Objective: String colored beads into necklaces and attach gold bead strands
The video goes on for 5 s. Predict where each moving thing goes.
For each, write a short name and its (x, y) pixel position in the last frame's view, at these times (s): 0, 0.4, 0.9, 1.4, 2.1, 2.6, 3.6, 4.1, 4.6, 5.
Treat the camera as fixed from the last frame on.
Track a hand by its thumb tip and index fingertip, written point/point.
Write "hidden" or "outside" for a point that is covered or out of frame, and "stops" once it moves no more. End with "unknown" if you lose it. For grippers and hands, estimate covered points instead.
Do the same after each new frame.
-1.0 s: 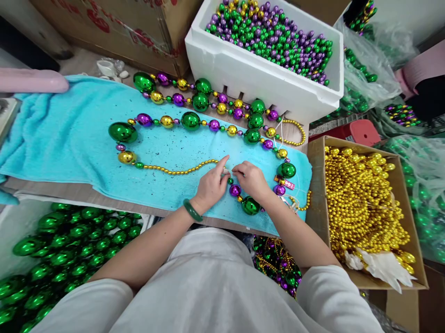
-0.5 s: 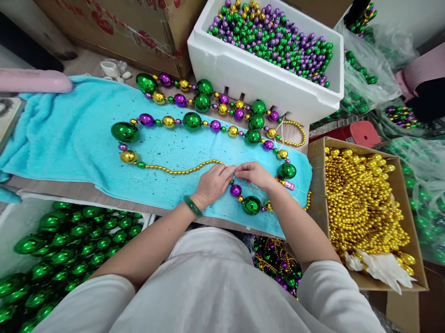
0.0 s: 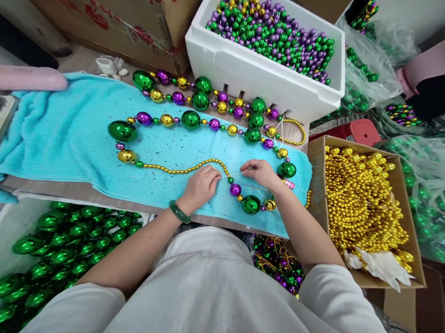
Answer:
left hand: (220, 176)/(221, 179) (205, 181)/(208, 186) (219, 167)/(214, 169) (222, 162)/(217, 165) (227, 167)/(222, 171) (227, 176)/(224, 181) (234, 172)/(238, 176) (235, 167)/(234, 173) (229, 168)/(237, 165) (229, 168)/(234, 167)
right hand: (243, 174)/(240, 172) (255, 174)/(250, 176) (246, 171)/(247, 172) (240, 168)/(244, 168) (240, 161)/(246, 162) (235, 167)/(242, 169) (240, 163)/(236, 167) (238, 171)/(236, 173) (233, 169)/(230, 168) (231, 171)/(232, 171)

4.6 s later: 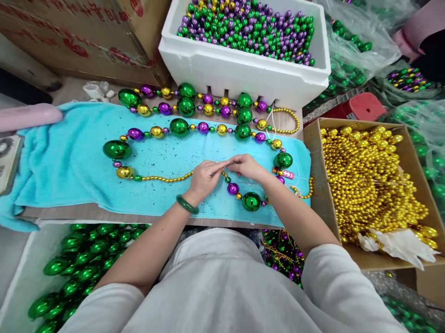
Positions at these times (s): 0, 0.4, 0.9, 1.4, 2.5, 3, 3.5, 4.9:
large green, purple and gold bead necklace: (204, 128) (204, 128) (203, 127) (203, 128) (213, 128) (221, 130) (211, 130) (197, 130)
small scissors with pale loop handles: (296, 191) (296, 191) (296, 191) (296, 191) (296, 191) (296, 191) (299, 196) (248, 191)
left hand: (223, 168)/(230, 164) (223, 168)/(229, 166) (218, 180)/(220, 184) (221, 164)/(217, 166) (237, 176)/(236, 174) (226, 179)/(222, 179) (231, 175)/(228, 177) (184, 166)/(186, 161)
right hand: (228, 168)/(225, 167) (226, 170)/(227, 170) (245, 156)/(248, 156) (230, 162)/(235, 161) (243, 156)/(246, 159) (300, 188)/(296, 189) (302, 201)/(303, 201) (242, 175)/(248, 179)

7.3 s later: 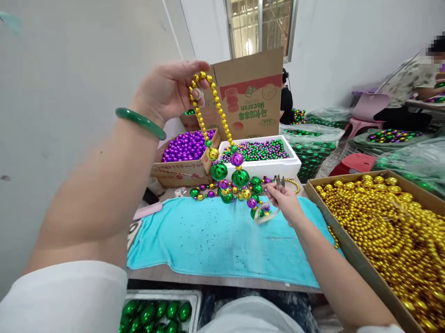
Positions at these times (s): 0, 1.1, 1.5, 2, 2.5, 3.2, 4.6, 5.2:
large green, purple and gold bead necklace: (228, 180) (234, 213) (233, 212) (239, 212) (238, 211) stops
small scissors with pale loop handles: (271, 198) (265, 207) (230, 238) (257, 231) (253, 227) (249, 234) (254, 216) (256, 224)
left hand: (200, 63)/(209, 65) (215, 257)/(210, 258) (208, 216)/(208, 216) (235, 242)/(235, 240) (241, 239)/(239, 244) (242, 229)/(238, 241) (248, 222)/(248, 227) (248, 218)/(247, 223)
right hand: (265, 187)/(263, 189) (268, 203)/(265, 203) (236, 245)/(228, 239) (264, 233)/(260, 231) (257, 224)/(256, 225) (244, 235)/(244, 237) (251, 214)/(251, 214) (253, 226)/(251, 225)

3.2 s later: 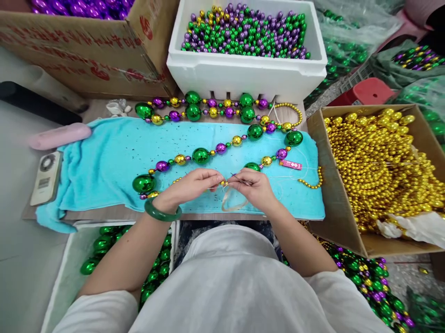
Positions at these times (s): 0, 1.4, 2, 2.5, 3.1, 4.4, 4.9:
large green, purple and gold bead necklace: (220, 148) (220, 146) (220, 145) (219, 145) (221, 146) (225, 147) (228, 142)
small scissors with pale loop handles: (238, 191) (248, 165) (251, 178) (250, 179) (256, 184) (284, 169) (284, 169)
pink lighter: (291, 165) (291, 165) (291, 165) (291, 165) (291, 165) (287, 160) (307, 149)
left hand: (226, 177)/(219, 190) (235, 168)/(233, 172) (235, 162)/(232, 167) (237, 163)/(235, 169) (242, 176)/(239, 182) (232, 169)/(234, 158) (205, 152)/(205, 142)
right hand: (227, 183)/(227, 185) (240, 158)/(239, 155) (241, 173)/(238, 170) (239, 174)/(236, 171) (247, 178)/(237, 166) (291, 167)/(288, 161) (302, 156)/(299, 152)

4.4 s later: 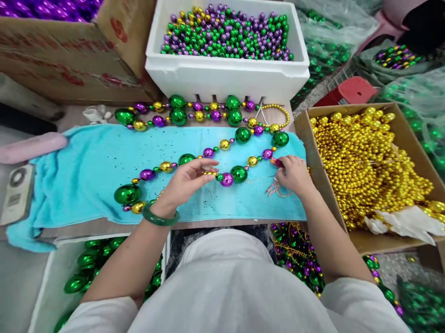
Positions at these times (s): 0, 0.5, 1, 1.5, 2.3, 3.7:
large green, purple and gold bead necklace: (209, 154) (210, 150) (204, 147) (198, 146) stops
pink lighter: (277, 162) (293, 153) (237, 161) (224, 163) (219, 169) (218, 172)
left hand: (217, 176)/(219, 164) (184, 162)/(185, 151) (215, 163)/(213, 155) (200, 161)/(197, 154) (201, 163)/(197, 158) (204, 167)/(200, 160)
right hand: (281, 169)/(278, 163) (289, 159)/(286, 155) (239, 152)/(228, 163) (221, 153)/(216, 162) (214, 153)/(217, 175) (212, 158)/(218, 174)

